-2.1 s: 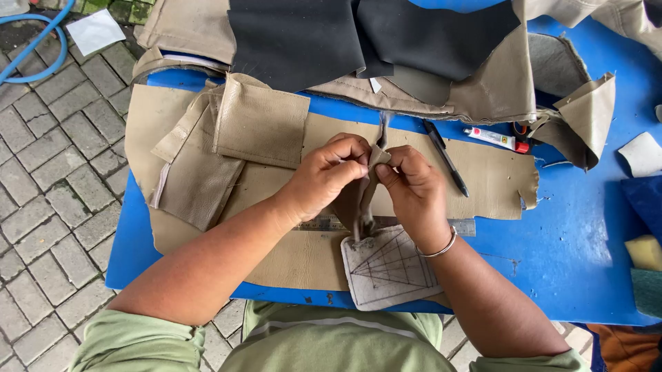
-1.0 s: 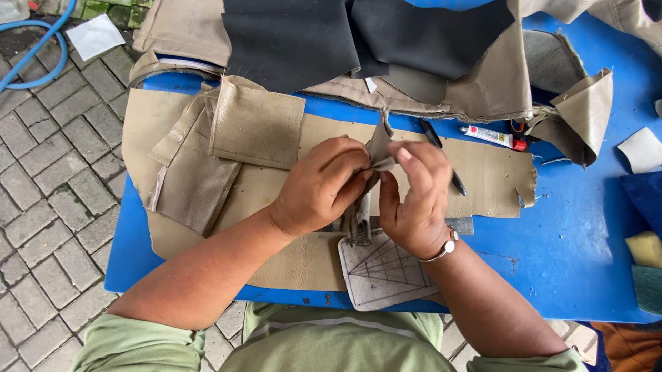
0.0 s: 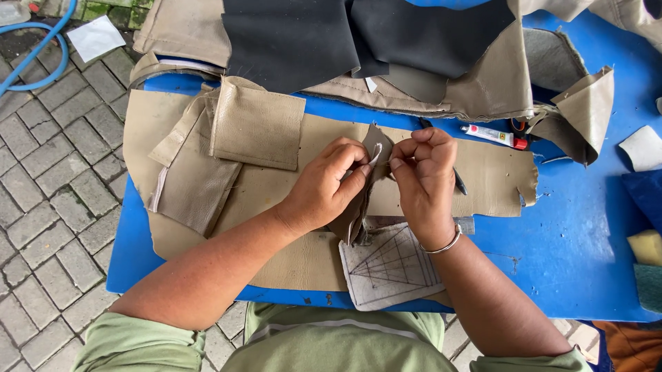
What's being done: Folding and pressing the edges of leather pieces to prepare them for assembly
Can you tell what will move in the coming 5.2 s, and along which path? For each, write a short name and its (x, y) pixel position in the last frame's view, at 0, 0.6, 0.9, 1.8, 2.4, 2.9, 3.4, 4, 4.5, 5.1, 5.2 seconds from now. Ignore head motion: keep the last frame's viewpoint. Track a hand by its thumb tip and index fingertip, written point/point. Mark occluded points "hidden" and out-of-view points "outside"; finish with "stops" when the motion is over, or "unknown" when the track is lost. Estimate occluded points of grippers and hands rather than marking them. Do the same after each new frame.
taupe leather piece with white seam strip: (364, 184) (363, 183) (364, 183) (362, 183) (363, 180) (362, 174) (361, 174) (363, 172) (364, 169) (360, 178) (360, 179)
left hand: (369, 167)/(364, 165) (366, 165)/(363, 163) (366, 168)/(360, 167) (366, 170)/(365, 162) (369, 167)/(370, 163) (342, 139)/(352, 146) (347, 137)/(365, 152) (375, 174)/(364, 166) (374, 168)/(360, 166) (371, 174)/(364, 167) (372, 176)/(368, 171)
right hand: (395, 159)/(413, 138) (378, 172)/(406, 134) (379, 172)/(405, 136) (381, 170)/(400, 140) (382, 169)/(396, 141) (389, 164)/(404, 134) (387, 165)/(406, 136) (381, 170)/(400, 141) (384, 168)/(402, 138) (384, 162)/(382, 158) (381, 159)/(380, 164)

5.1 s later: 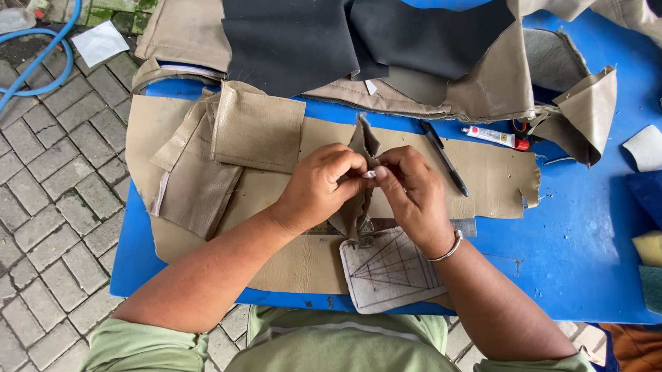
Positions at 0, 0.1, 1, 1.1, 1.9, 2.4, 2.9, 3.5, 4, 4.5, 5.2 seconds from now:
taupe leather piece with white seam strip: (360, 182) (360, 183) (358, 201) (372, 174) (368, 137) (372, 142) (375, 137) (370, 134) (374, 140) (377, 146) (383, 150)
left hand: (371, 177)/(364, 171) (373, 180)/(368, 175) (373, 165)/(375, 161) (374, 171)/(370, 143) (366, 167)/(380, 169) (370, 175)/(370, 164) (366, 169)/(368, 166) (363, 160)/(358, 164) (377, 179)/(368, 165) (369, 167)/(367, 166) (372, 174)/(359, 146)
right hand: (384, 165)/(382, 161) (381, 163)/(380, 168) (387, 161)/(383, 172) (404, 156)/(401, 167) (382, 175)/(388, 175) (365, 173)/(378, 159) (379, 165)/(377, 167) (375, 165)/(379, 155) (391, 164)/(388, 165) (379, 168)/(379, 163) (381, 166)/(385, 184)

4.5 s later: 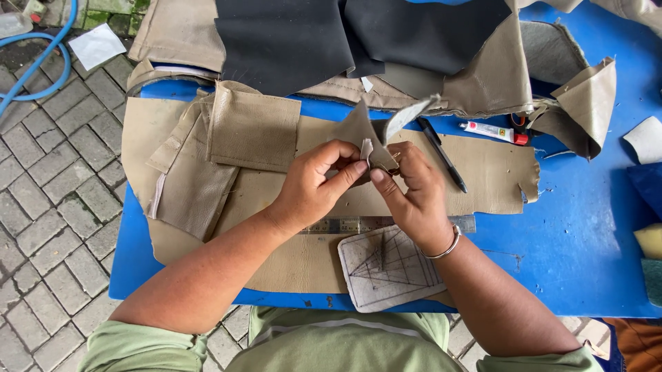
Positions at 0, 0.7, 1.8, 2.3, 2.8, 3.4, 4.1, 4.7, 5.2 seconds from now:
taupe leather piece with white seam strip: (372, 143) (378, 147) (372, 153) (372, 155) stops
left hand: (365, 163)/(362, 163) (368, 171)/(354, 143) (357, 164)/(349, 162) (371, 175)/(360, 151) (362, 175)/(363, 163) (371, 192)/(369, 177) (367, 171)/(367, 163) (342, 149)/(342, 168) (359, 162)/(357, 157)
right hand: (375, 165)/(375, 160) (377, 163)/(381, 181) (376, 162)/(385, 178) (376, 163)/(384, 177) (383, 161)/(383, 168) (384, 159)/(384, 172) (377, 162)/(382, 175) (383, 157)/(388, 171) (384, 161)/(382, 175)

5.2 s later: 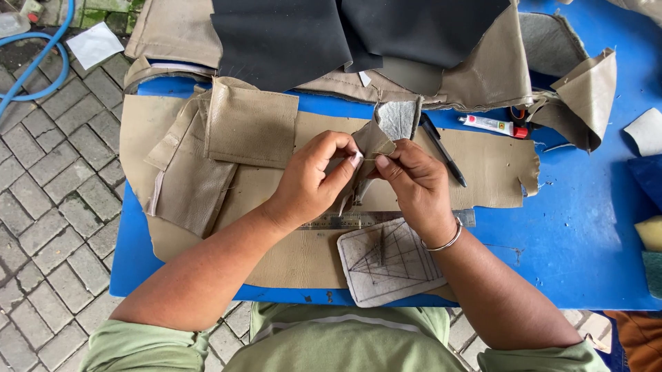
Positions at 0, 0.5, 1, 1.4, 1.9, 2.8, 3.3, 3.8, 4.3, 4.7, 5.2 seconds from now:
taupe leather piece with white seam strip: (372, 153) (371, 154) (370, 154) (370, 156) (369, 157) (367, 155) (367, 153) (361, 165) (356, 171) (359, 174) (357, 184)
left hand: (356, 157)/(354, 152) (355, 153)/(353, 144) (361, 160)/(357, 152) (363, 163)/(362, 160) (368, 169)/(363, 144) (371, 178)/(351, 148) (375, 171)/(357, 164) (363, 160)/(359, 165) (362, 161)/(357, 162) (365, 164)/(361, 162) (366, 166)/(364, 167)
right hand: (382, 155)/(380, 169) (381, 153)/(376, 172) (372, 163)/(377, 157) (372, 161)/(377, 163) (379, 164)/(379, 161) (382, 155)/(392, 162) (375, 160)/(385, 164) (377, 154)/(388, 160) (371, 161)/(381, 131) (372, 163)/(388, 124) (383, 165)/(398, 137)

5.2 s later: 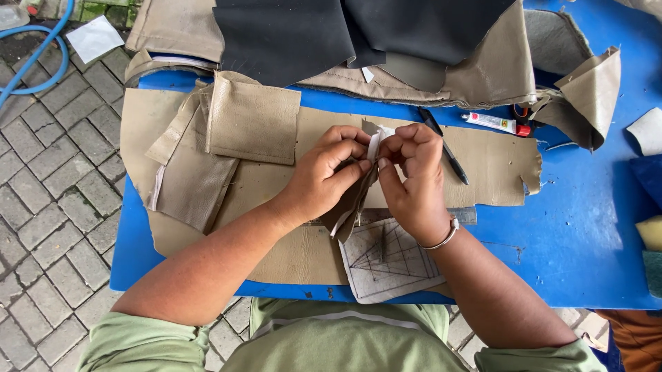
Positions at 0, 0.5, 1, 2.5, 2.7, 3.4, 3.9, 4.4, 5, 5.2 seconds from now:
taupe leather piece with white seam strip: (359, 180) (357, 184) (358, 183) (358, 182) (359, 182) (360, 182) (364, 167) (361, 165) (362, 162) (362, 173)
left hand: (368, 162)/(366, 163) (365, 161)/(362, 161) (368, 163)/(364, 162) (364, 163)/(361, 162) (365, 164)/(364, 163) (363, 160)/(362, 157) (364, 158)/(360, 159) (363, 154)/(357, 150) (359, 166)/(357, 160) (359, 168)/(357, 165)
right hand: (385, 161)/(401, 133) (377, 166)/(392, 129) (385, 164)/(399, 129) (377, 164)/(389, 128) (376, 167)/(385, 129) (396, 154)/(418, 125) (372, 160)/(375, 163) (376, 158)/(374, 161) (371, 159)/(368, 162) (371, 164)/(374, 164)

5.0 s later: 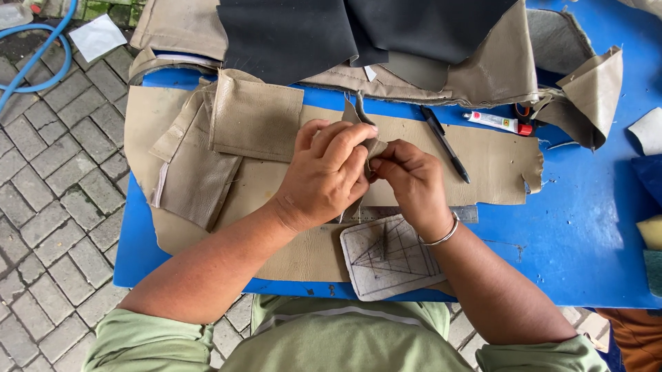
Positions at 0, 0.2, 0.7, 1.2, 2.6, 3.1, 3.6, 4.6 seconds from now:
taupe leather piece with white seam strip: (364, 161) (364, 172) (361, 187) (363, 178) stops
left hand: (362, 165)/(360, 159) (361, 167)/(359, 163) (364, 168)/(359, 167) (359, 159)/(349, 161) (358, 164)/(351, 167) (364, 153)/(360, 148) (361, 158)/(352, 159) (357, 160)/(348, 164)
right hand: (373, 159)/(370, 162) (373, 163)/(376, 163) (374, 159)/(372, 162) (386, 150)/(385, 157) (386, 152)/(385, 162) (381, 157)/(384, 166) (375, 161)/(380, 171) (383, 157)/(384, 166)

